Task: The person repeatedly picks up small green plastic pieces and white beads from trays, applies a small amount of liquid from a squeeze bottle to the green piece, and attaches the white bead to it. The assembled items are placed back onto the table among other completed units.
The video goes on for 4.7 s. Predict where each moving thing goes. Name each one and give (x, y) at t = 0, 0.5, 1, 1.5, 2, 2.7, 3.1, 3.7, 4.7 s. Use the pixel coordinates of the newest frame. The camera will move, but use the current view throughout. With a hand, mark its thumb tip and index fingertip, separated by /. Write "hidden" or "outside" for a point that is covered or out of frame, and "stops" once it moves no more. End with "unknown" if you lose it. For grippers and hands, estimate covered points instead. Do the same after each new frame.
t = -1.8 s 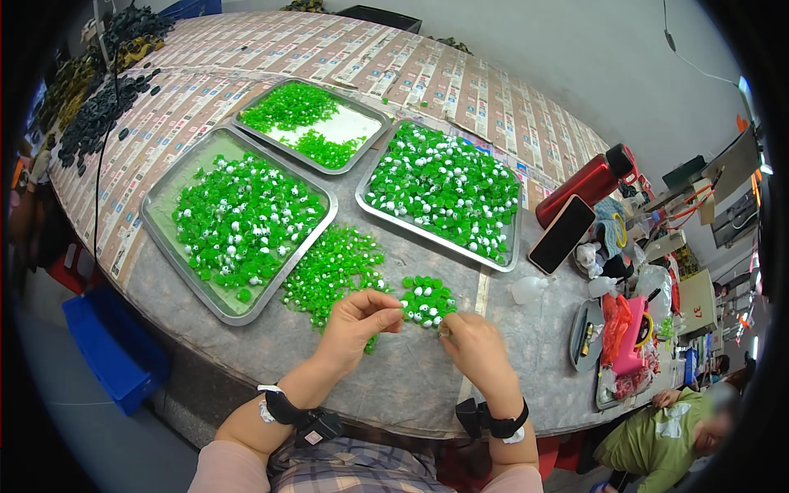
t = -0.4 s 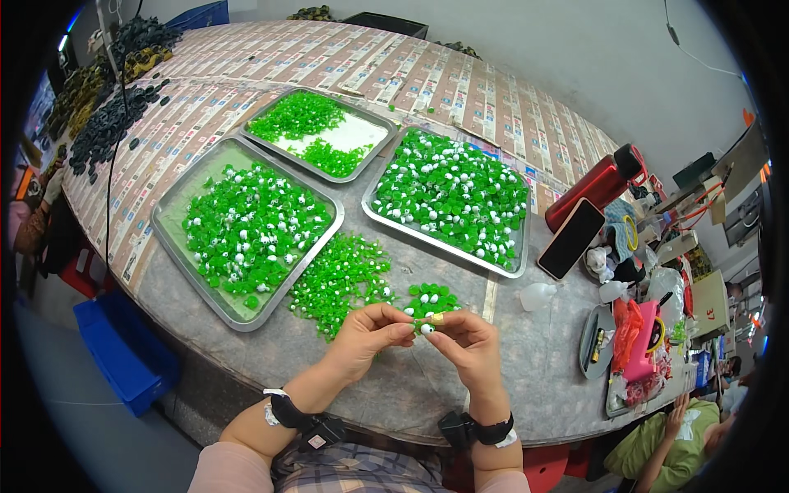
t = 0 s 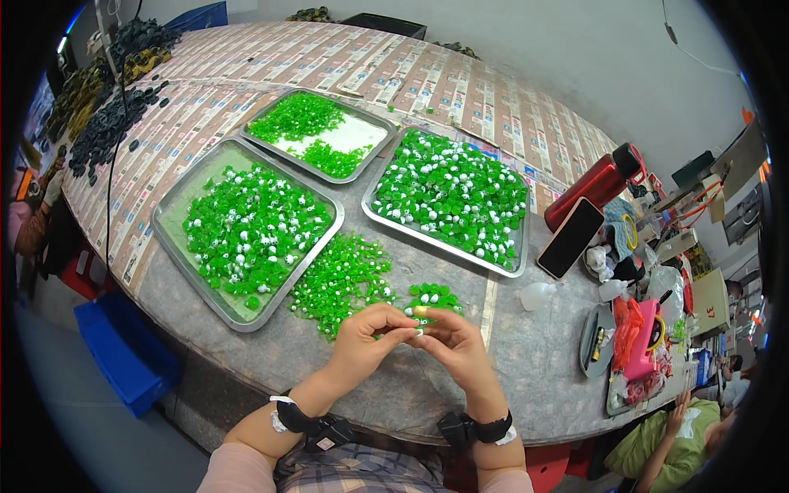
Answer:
translucent squeeze bottle: (536, 296) (536, 296) (536, 296) (536, 296) (536, 296) (519, 314) (503, 352) (488, 356) (495, 352)
left hand: (409, 329)/(410, 326) (409, 335)/(410, 331) (394, 321)/(395, 316) (384, 338)/(380, 333) (394, 341)/(394, 335) (406, 334)/(418, 323) (409, 337)/(412, 334) stops
right hand: (422, 335)/(422, 315) (428, 340)/(424, 324) (432, 325)/(426, 306) (581, 301)/(589, 295) (545, 290)/(563, 284) (518, 320)/(526, 304) (493, 373)/(518, 336) (467, 372)/(504, 340) (482, 367)/(507, 336)

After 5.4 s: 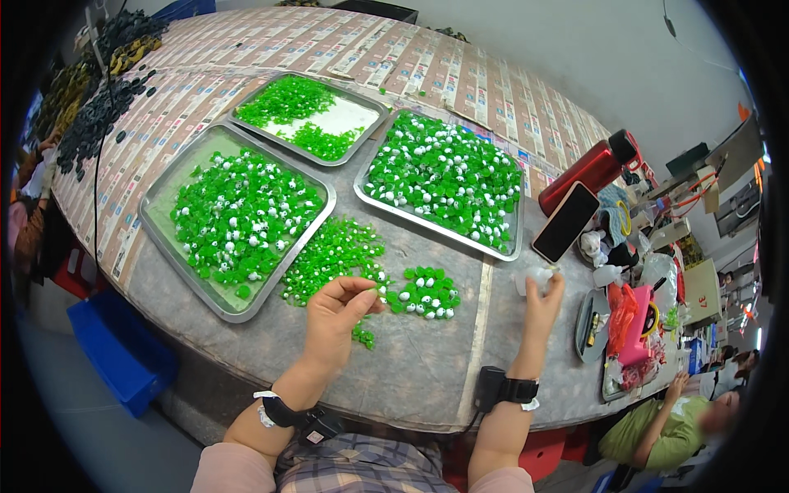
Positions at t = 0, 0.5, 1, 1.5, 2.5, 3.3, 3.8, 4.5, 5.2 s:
small green plastic piece: (378, 293) (367, 281) (377, 285) (378, 286) (403, 314) (404, 315) (404, 314) hidden hidden
left hand: (368, 293)/(371, 287) (357, 282)/(359, 277) (368, 290)/(370, 283) (366, 290)/(371, 284) (392, 312)/(398, 308) (397, 318)/(398, 311) (397, 319)/(395, 314) (388, 280)/(382, 275) (390, 308)/(399, 297)
right hand: (535, 280)/(555, 271) (396, 311)/(408, 299) (401, 317)/(412, 302) (403, 324)/(407, 315) (414, 323)/(413, 307) (416, 318)/(414, 301) (418, 314)/(412, 293) (508, 275)/(503, 266) (522, 279)/(537, 270)

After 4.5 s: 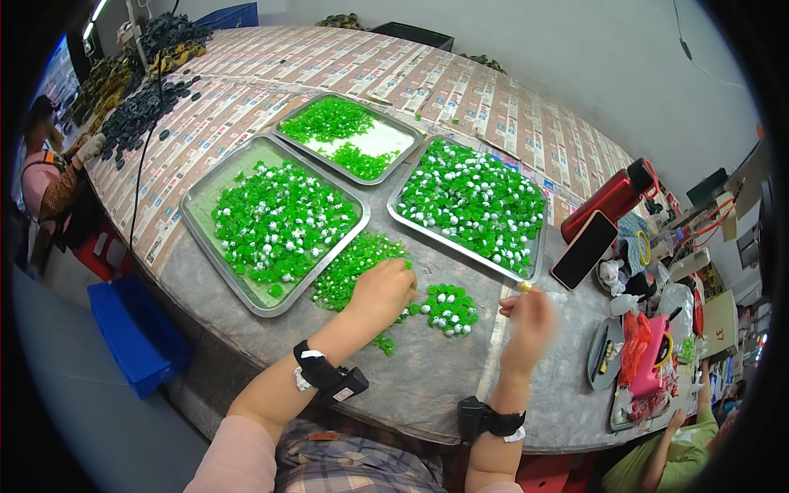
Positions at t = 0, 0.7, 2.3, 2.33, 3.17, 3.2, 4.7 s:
translucent squeeze bottle: (555, 303) (554, 301) (501, 339) (500, 339) (504, 337) (515, 334) (556, 310)
left hand: (414, 293)/(410, 288) (414, 317)/(423, 308) (420, 324)/(422, 329) (420, 324)/(422, 329) (415, 325)/(417, 318) (413, 324)/(416, 317) (410, 316)/(413, 310)
right hand: (526, 294)/(522, 287) (542, 303)/(557, 296) (497, 349)/(513, 335) (495, 348)/(512, 334) (505, 345)/(523, 326) (512, 341)/(529, 325) (428, 330)/(431, 315)

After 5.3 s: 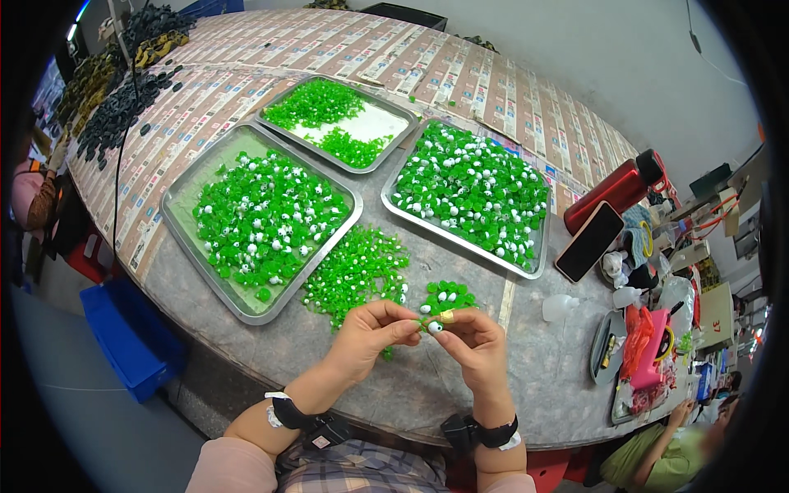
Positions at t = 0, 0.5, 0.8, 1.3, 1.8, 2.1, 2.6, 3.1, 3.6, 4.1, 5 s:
left hand: (410, 323)/(413, 319) (416, 334)/(415, 326) (415, 336)/(412, 329) (323, 244)/(323, 230) (386, 290)/(381, 287) (385, 294)/(382, 286) (405, 297)/(401, 289) (437, 323)/(433, 310) (436, 319)/(436, 309) (434, 319)/(442, 310) (430, 327)/(439, 319)
right hand: (439, 337)/(443, 317) (435, 335)/(433, 317) (435, 335)/(430, 316) (516, 294)/(517, 278) (526, 294)/(523, 282) (537, 289)/(532, 281) (518, 293)/(513, 288) (442, 324)/(445, 313) (451, 313)/(447, 308) (468, 312)/(467, 310) (551, 304)/(567, 291)

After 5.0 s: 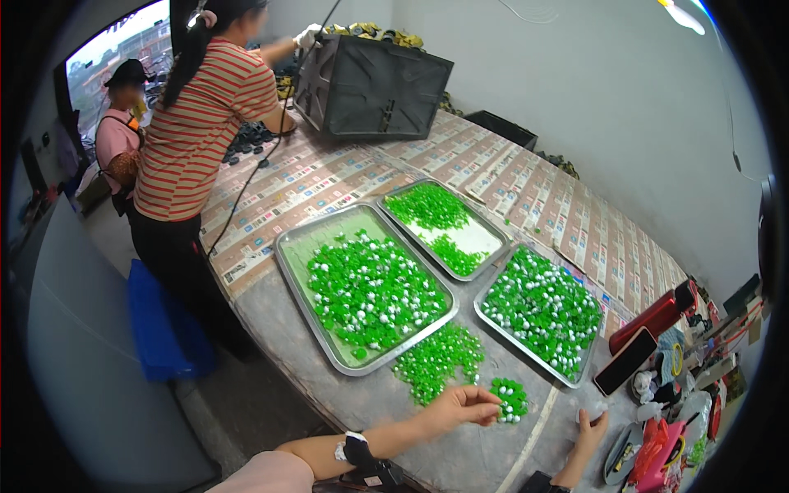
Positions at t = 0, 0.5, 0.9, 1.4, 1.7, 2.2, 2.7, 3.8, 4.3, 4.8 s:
translucent squeeze bottle: (589, 414) (605, 402) (579, 414) (554, 429) (551, 430) (557, 429) (559, 432) (594, 415) stops
small green plastic piece: hidden hidden (489, 403) (491, 413) (491, 415) (491, 414) (492, 409) (473, 375) (467, 368) (491, 410)
left hand: (491, 407)/(498, 403) (487, 405)/(495, 399) (483, 403)/(485, 403) (486, 411)/(487, 411) (486, 411)/(487, 412) (486, 410)/(484, 412) (485, 411)/(486, 407) (467, 375)/(467, 370) (460, 367)/(460, 362) (488, 409)/(492, 404)
right hand: (583, 411)/(599, 402) (604, 404)/(611, 390) (577, 425)/(587, 409) (540, 440)/(566, 422) (532, 439)/(561, 420) (548, 436)/(568, 422) (557, 440)/(571, 425) (597, 413)/(610, 407) (472, 404)/(473, 390) (492, 416)/(500, 402)

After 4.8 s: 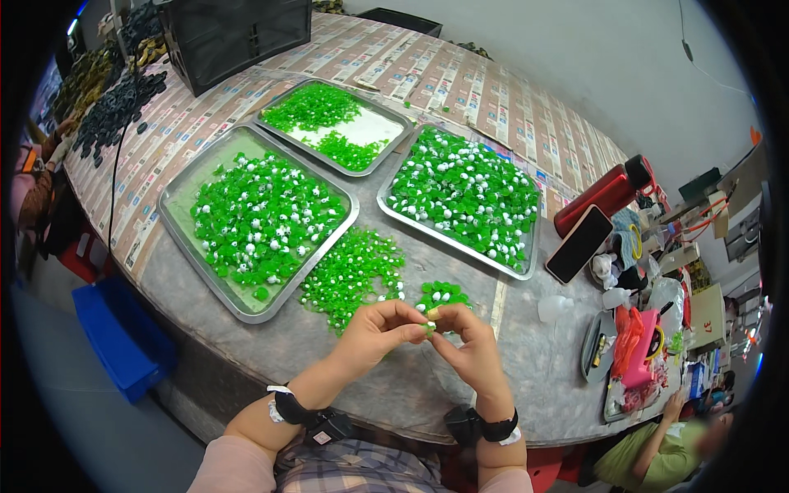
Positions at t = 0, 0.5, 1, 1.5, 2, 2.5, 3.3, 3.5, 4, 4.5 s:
translucent squeeze bottle: (554, 308) (554, 308) (554, 308) (554, 308) (554, 308) (554, 308) (554, 308) (554, 308) (552, 309) (536, 327)
left hand: (421, 329)/(425, 320) (418, 331)/(419, 324) (416, 325)/(418, 320) (422, 335)/(421, 328) (298, 242)/(304, 236) (397, 324)/(394, 318) (418, 318)/(421, 308) (420, 319)/(427, 311) (410, 314)/(416, 304) (402, 309)/(405, 306)
right hand: (431, 335)/(434, 316) (438, 335)/(435, 319) (437, 331)/(440, 316) (439, 336)/(434, 320) (492, 305)/(494, 279) (476, 305)/(473, 291) (440, 321)/(440, 317) (437, 329)/(440, 324) (553, 310)/(569, 303) (527, 340)/(544, 311)

